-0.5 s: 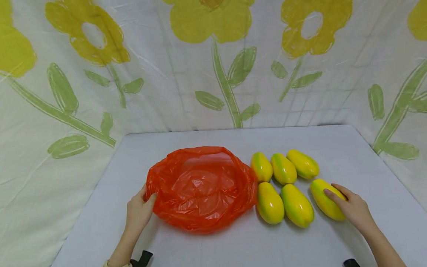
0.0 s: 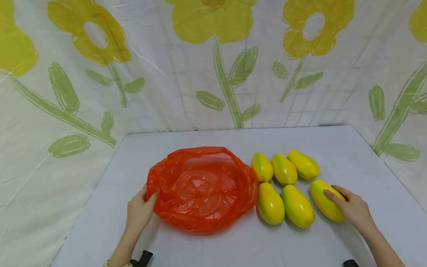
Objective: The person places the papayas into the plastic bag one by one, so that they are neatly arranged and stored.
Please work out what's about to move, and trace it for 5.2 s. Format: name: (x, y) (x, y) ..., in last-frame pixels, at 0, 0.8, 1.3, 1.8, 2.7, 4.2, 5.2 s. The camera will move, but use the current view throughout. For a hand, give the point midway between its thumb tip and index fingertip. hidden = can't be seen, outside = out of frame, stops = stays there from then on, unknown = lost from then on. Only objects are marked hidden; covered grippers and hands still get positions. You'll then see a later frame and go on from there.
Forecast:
yellow-green papaya: (328, 200) (329, 194) (320, 187) (305, 178) (273, 168) (205, 182) (189, 182)
right hand: (329, 187) (331, 181) (320, 174) (304, 166) (272, 154) (204, 169) (190, 171)

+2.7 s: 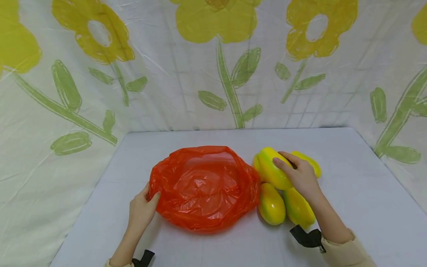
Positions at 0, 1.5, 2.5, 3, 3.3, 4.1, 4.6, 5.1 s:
yellow-green papaya: (276, 168) (208, 182) (191, 182) (186, 182) (188, 181) stops
right hand: (275, 155) (206, 169) (192, 171) (187, 172) (187, 171) (187, 167) (186, 168) (193, 165)

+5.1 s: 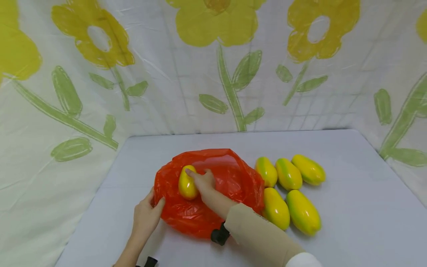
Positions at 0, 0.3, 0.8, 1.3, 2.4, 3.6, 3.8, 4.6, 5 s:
right hand: (195, 170) (198, 171) (204, 176) (206, 180) (271, 179) (305, 194) (303, 196) (302, 197) (305, 194)

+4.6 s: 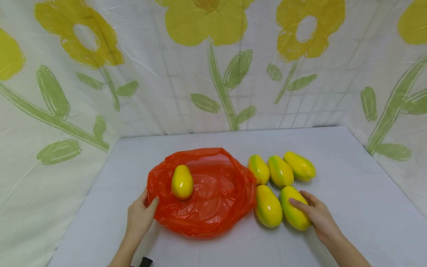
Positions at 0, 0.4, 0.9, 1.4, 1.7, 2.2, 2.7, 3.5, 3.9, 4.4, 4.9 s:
yellow-green papaya: (296, 208) (298, 205) (293, 200) (279, 195) (271, 193) (250, 194) (230, 191) (208, 176) (204, 172) (204, 173) (205, 178)
right hand: (294, 194) (296, 191) (289, 186) (275, 181) (267, 179) (245, 179) (225, 176) (203, 164) (200, 161) (201, 162) (202, 168)

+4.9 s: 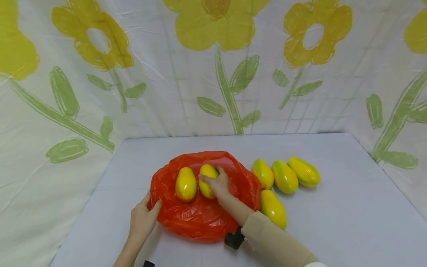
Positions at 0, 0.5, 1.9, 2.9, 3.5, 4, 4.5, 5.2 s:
right hand: (206, 170) (204, 172) (211, 169) (220, 172) (235, 177) (259, 179) (278, 184) (274, 195)

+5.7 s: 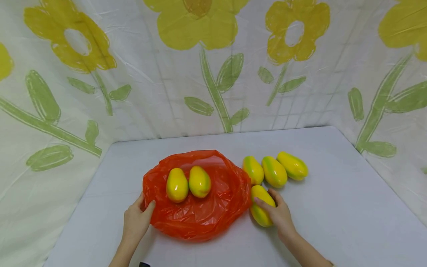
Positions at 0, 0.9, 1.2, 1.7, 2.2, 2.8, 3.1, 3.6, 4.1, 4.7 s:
yellow-green papaya: (263, 206) (263, 206) (264, 205) (267, 202) (267, 198) (261, 196) (253, 196) (234, 193) (225, 187) (216, 182)
right hand: (260, 193) (259, 194) (261, 193) (264, 189) (265, 186) (258, 183) (249, 182) (230, 179) (221, 173) (212, 170)

